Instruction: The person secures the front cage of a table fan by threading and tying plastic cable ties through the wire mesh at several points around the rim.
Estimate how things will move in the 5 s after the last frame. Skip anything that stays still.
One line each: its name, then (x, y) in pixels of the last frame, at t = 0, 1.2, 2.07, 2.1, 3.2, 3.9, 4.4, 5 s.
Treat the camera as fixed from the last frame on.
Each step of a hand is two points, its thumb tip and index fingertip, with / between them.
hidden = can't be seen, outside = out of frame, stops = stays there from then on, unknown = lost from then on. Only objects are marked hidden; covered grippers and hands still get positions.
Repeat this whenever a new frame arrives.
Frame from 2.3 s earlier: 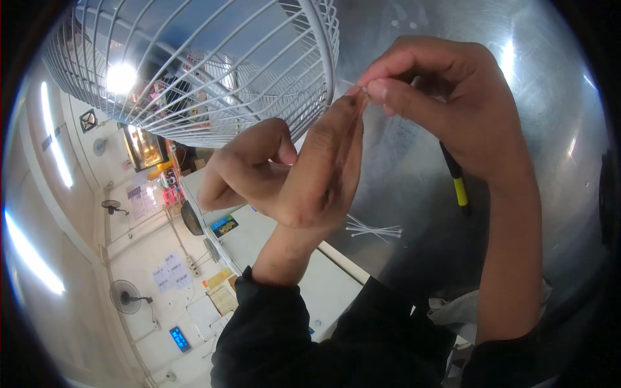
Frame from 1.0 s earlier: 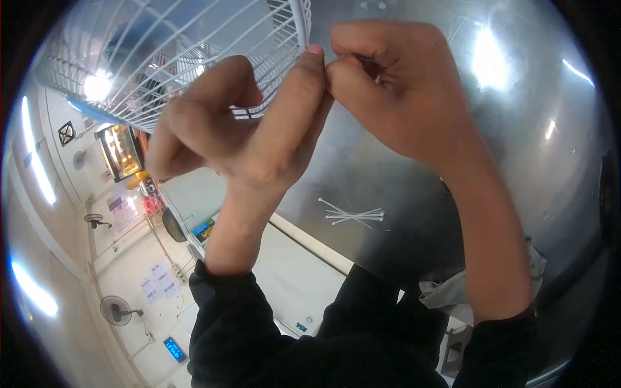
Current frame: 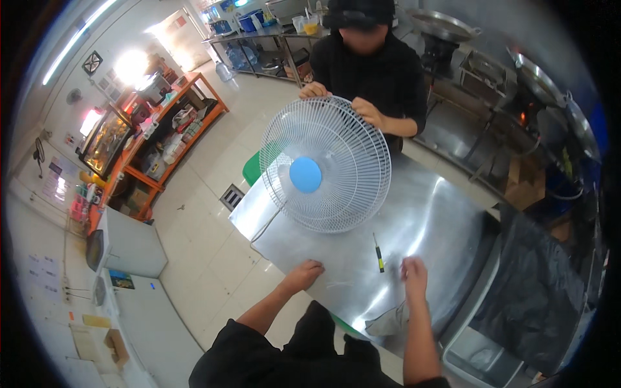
white plastic cable tie: hidden (306, 179) (312, 113) (312, 113) (318, 117) (315, 114) (304, 107) (304, 105)
left hand: (319, 272)/(322, 268) (297, 166)/(301, 165) (304, 100)/(309, 101) (305, 100)/(309, 102) (314, 111)/(318, 115) (311, 108)/(315, 110) (305, 108)/(309, 108) (302, 106)/(307, 104)
right hand: (407, 256)/(402, 259) (312, 185)/(313, 179) (335, 217)/(333, 218) (335, 217)/(333, 218) (300, 161)/(297, 155) (297, 115)/(297, 109) (300, 97)/(301, 95) (300, 102)/(304, 95)

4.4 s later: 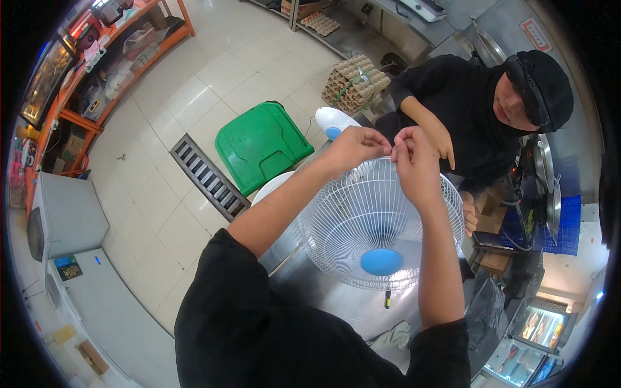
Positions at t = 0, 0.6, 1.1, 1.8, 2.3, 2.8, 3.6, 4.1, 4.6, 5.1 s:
white plastic cable tie: (392, 152) (391, 146) (387, 149) (387, 149) (383, 146) (378, 144) hidden hidden hidden hidden
white plastic cable tie: hidden hidden hidden hidden hidden hidden (355, 317) (366, 320) (382, 324) (408, 294)
left hand: (388, 150)/(389, 146) (387, 144)/(386, 136) (384, 145)/(384, 139) (384, 145)/(386, 144) (382, 138)/(383, 142) (375, 134)/(373, 129) (341, 307)/(344, 303) (339, 305)/(343, 303) (380, 323)/(385, 322) (402, 290)/(403, 287)
right hand: (399, 141)/(401, 137) (394, 147)/(401, 135) (390, 150)/(393, 149) (388, 146)/(393, 140) (388, 144)/(393, 145) (391, 153)/(391, 150) (362, 325)/(363, 321) (371, 335)/(372, 331) (383, 326)/(383, 321) (418, 298)/(422, 291)

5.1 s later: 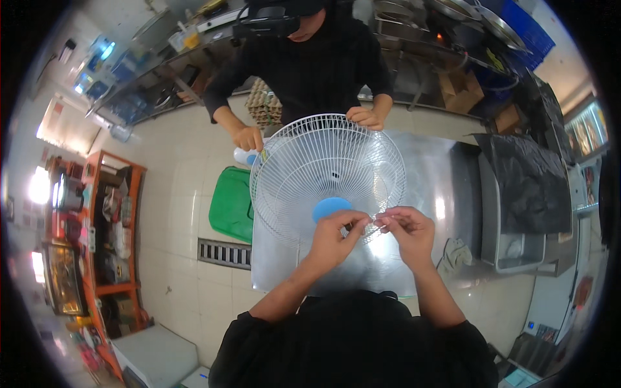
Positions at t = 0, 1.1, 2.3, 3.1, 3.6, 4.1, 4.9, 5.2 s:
white plastic cable tie: (375, 222) (388, 208) (354, 126) (369, 123) (363, 125) (362, 125) (369, 126) (373, 124)
left hand: (367, 223)/(368, 220) (375, 203)/(377, 200) (356, 131)/(359, 122) (371, 116)/(368, 117) (363, 120)/(363, 119) (361, 120)/(364, 119) (367, 120)/(363, 121) (373, 116)/(370, 117)
right hand: (386, 218)/(385, 210) (404, 209)/(402, 205) (412, 190)/(415, 187) (384, 158)/(386, 158) (386, 157)/(390, 156) (392, 159)/(395, 157) (382, 137)/(386, 138) (378, 131)/(381, 130)

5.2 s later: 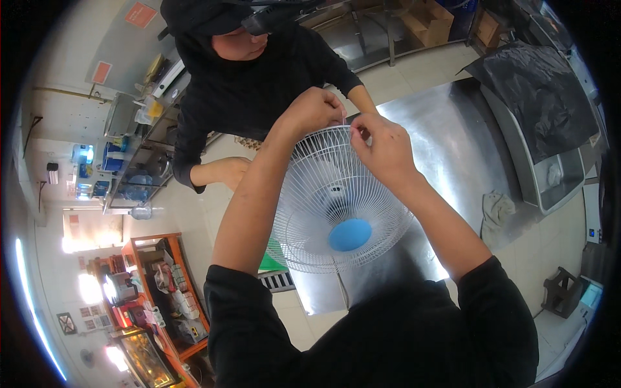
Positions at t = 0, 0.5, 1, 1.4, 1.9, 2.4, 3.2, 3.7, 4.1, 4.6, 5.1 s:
white plastic cable tie: (346, 123) (347, 118) (348, 119) (349, 118) (348, 118) (348, 116) (365, 117) (372, 96) (379, 99) hidden hidden
left hand: (344, 112)/(342, 113) (344, 117)/(340, 112) (341, 117)/(339, 112) (340, 117)/(340, 113) (342, 117)/(340, 113) (344, 117)/(341, 110) (348, 105)/(348, 105) (355, 95)/(350, 94) (355, 90)/(348, 89) (299, 240)/(285, 237) (281, 257)/(287, 240)
right hand: (354, 131)/(357, 128) (351, 119)/(354, 109) (351, 119)/(358, 108) (352, 119)/(359, 110) (351, 119)/(358, 112) (350, 120)/(352, 113) (353, 113)/(359, 112) (358, 101)/(360, 105) (350, 94)/(356, 102) (433, 144)/(430, 144) (400, 148)/(392, 144)

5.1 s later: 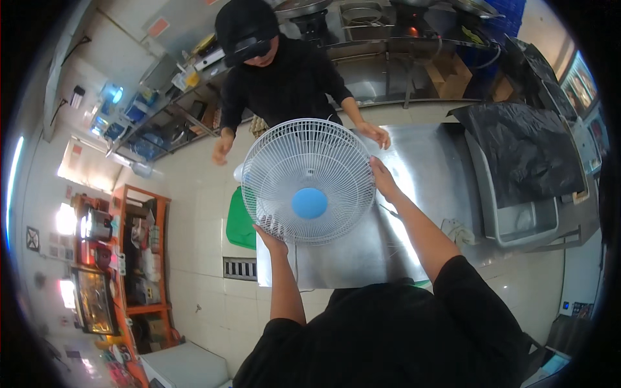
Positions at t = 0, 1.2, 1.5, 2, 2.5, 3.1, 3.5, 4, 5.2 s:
white table fan with blue hub: (309, 180) (320, 217) (324, 215) (328, 216) (324, 211) stops
white plastic cable tie: hidden hidden hidden hidden (411, 261) (393, 252) (344, 252) (296, 242) (301, 230)
left hand: (252, 223)/(262, 215) (285, 177)/(267, 180) (287, 171)/(268, 176) (275, 184)/(259, 182) (410, 269)/(415, 254) (391, 257)/(391, 252) (335, 255)/(333, 253) (288, 245)/(286, 242) (295, 241)/(296, 232)
right hand: (370, 156)/(367, 155) (382, 236)/(368, 246) (396, 239)/(386, 249) (404, 249)/(404, 248) (422, 267)/(422, 265) (392, 258)/(384, 251) (353, 248)/(349, 245) (309, 238)/(300, 235) (304, 232)/(302, 228)

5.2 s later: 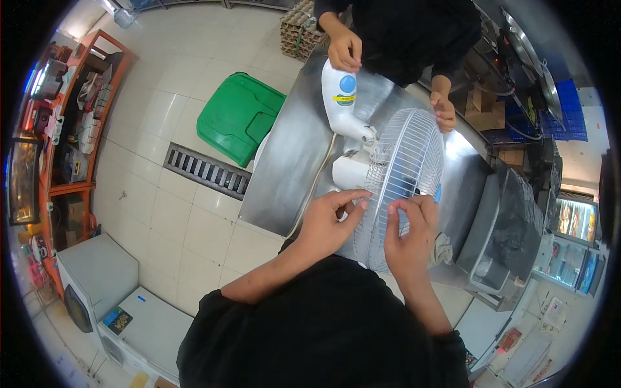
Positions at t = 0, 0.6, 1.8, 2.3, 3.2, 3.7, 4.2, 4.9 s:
white plastic cable tie: (376, 198) (404, 214) (355, 194) (363, 194) (376, 199) stops
left hand: (363, 206)/(367, 194) (387, 220)/(391, 213) (343, 195)/(346, 190) (353, 197)/(356, 190) (365, 196)/(365, 188) (368, 197)/(369, 189) (367, 199)/(368, 186) (367, 199)/(360, 182)
right hand: (393, 209)/(397, 205) (406, 220)/(418, 208) (426, 220)/(430, 220) (414, 212)/(418, 214) (383, 201)/(387, 196) (385, 200)/(386, 190) (382, 203)/(383, 193) (378, 200)/(382, 195)

